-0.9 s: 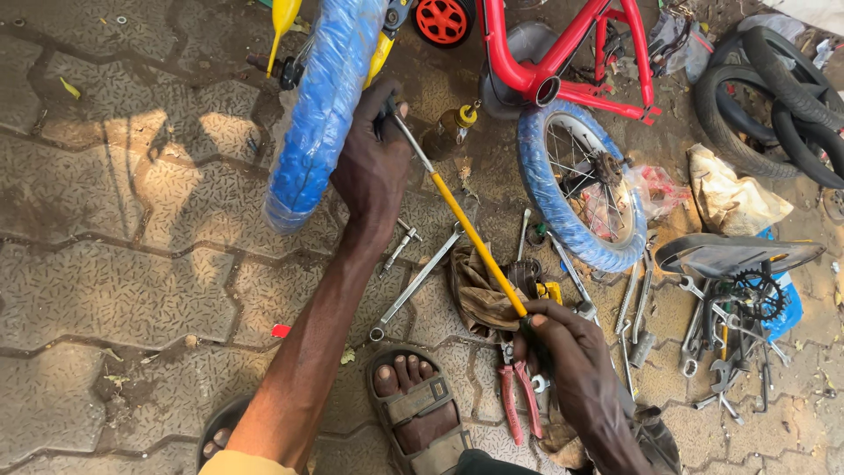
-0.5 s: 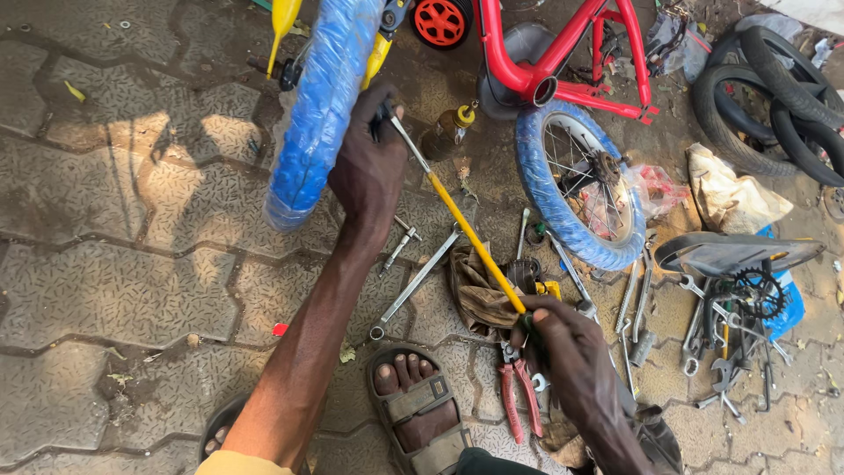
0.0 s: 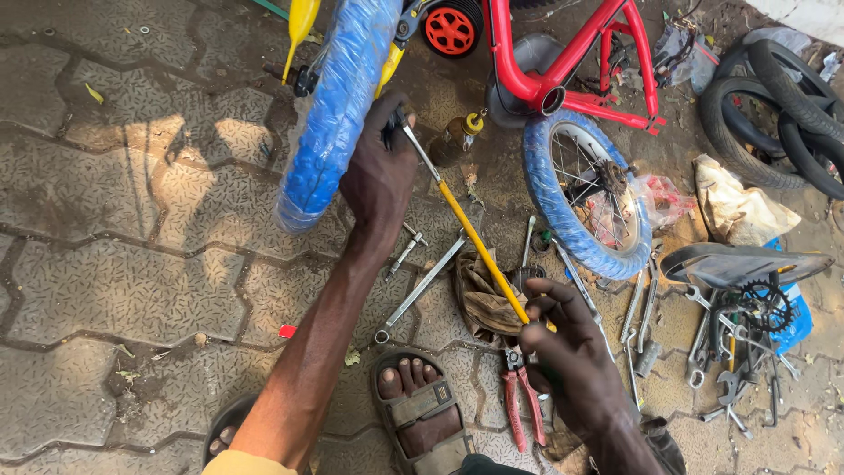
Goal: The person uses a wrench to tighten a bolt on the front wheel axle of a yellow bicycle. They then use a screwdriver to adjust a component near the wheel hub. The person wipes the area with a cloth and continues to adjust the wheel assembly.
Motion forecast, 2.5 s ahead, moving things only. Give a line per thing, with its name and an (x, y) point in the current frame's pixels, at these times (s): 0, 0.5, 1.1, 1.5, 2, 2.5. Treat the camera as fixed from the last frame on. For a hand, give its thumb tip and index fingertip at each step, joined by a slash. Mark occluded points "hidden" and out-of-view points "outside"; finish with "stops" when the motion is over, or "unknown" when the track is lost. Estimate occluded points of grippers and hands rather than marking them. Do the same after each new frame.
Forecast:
long yellow screwdriver with green handle: (483, 252) (480, 259) (490, 262) (485, 265) (482, 269) (430, 297)
black bicycle brake caliper: (393, 125) (394, 127) (404, 134) (404, 132) (402, 135) (430, 167)
left hand: (406, 119)/(402, 100) (409, 120)/(403, 101) (411, 135)/(408, 99) (417, 135)/(397, 101) (425, 137)/(406, 119) (443, 174)/(443, 131)
right hand: (529, 334)/(530, 292) (533, 326)/(511, 330) (488, 294)/(494, 280) (477, 284)/(495, 271) (475, 279)/(496, 274) (452, 184)/(458, 159)

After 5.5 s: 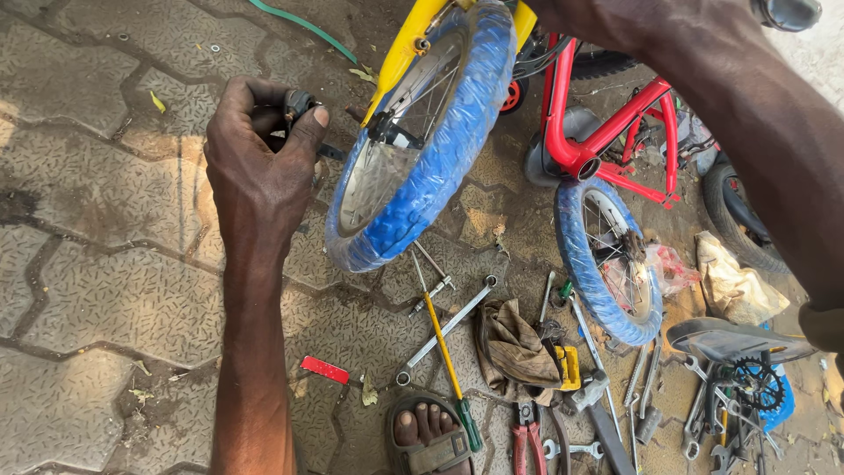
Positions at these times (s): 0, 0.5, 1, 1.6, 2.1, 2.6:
black bicycle brake caliper: (303, 119) (302, 123) (309, 137) (296, 120) (320, 77) (428, 31)
left hand: (323, 117)/(295, 103) (325, 123)/(296, 113) (305, 105)/(294, 78) (290, 94)/(271, 55) (302, 57)/(313, 45) (401, 13)/(414, 43)

